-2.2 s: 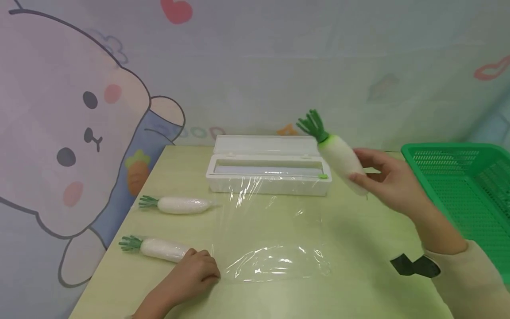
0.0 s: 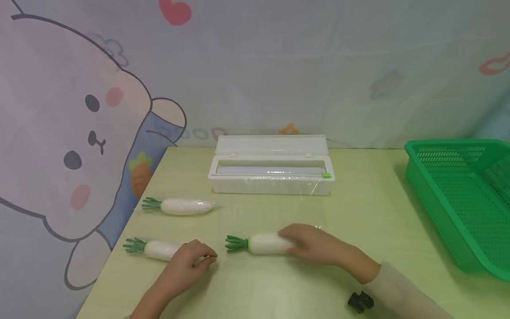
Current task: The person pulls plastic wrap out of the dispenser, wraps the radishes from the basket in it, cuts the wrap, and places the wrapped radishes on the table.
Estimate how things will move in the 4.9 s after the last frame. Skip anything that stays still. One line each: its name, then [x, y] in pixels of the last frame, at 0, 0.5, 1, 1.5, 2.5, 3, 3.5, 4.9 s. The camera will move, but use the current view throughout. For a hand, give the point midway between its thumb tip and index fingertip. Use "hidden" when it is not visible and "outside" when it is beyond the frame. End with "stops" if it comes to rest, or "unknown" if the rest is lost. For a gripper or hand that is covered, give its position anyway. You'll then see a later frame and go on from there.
white radish with green leaves: [269, 244] [270, 243] [270, 243] [270, 243] [270, 243] [270, 243] [268, 240] [268, 220]
sheet of clear plastic wrap: [271, 226] [271, 225] [271, 223] [271, 220] [271, 219] [272, 218] [270, 217] [271, 206]
left hand: [218, 254] [217, 255] [218, 255] [219, 233] [220, 236] [239, 236] [254, 243] [256, 214]
right hand: [280, 237] [309, 264] [322, 262] [316, 230] [316, 236] [305, 226] [282, 242] [279, 216]

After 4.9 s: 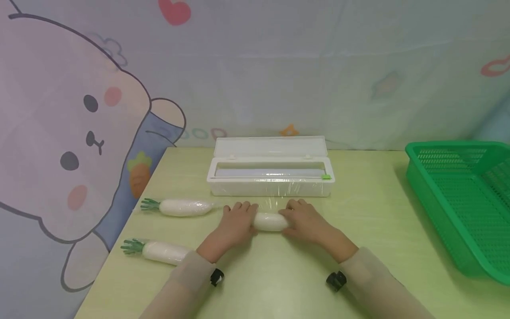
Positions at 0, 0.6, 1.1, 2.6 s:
white radish with green leaves: [268, 222] [268, 214] [269, 209] [273, 208]
sheet of clear plastic wrap: [270, 207] [270, 203] [271, 199] [286, 202]
left hand: [255, 216] [253, 210] [255, 205] unknown
right hand: [278, 218] [283, 210] [284, 204] unknown

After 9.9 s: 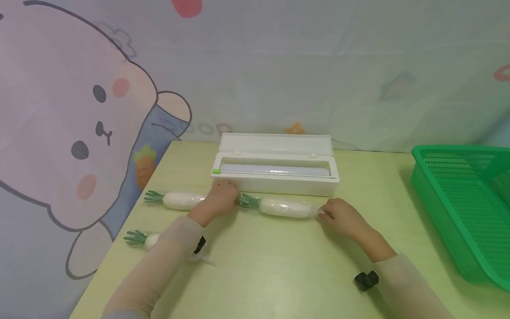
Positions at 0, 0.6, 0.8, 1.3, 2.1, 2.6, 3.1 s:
white radish with green leaves: [279, 207] [268, 225] [264, 246] [262, 249] [261, 226] [262, 224] hidden
sheet of clear plastic wrap: [280, 207] [271, 229] [264, 248] [263, 251] [263, 227] [262, 224] hidden
left hand: [236, 201] [243, 184] [251, 190] [251, 195] [216, 219] [216, 220] unknown
right hand: [313, 213] [294, 265] [279, 291] [275, 287] [294, 220] [292, 217] unknown

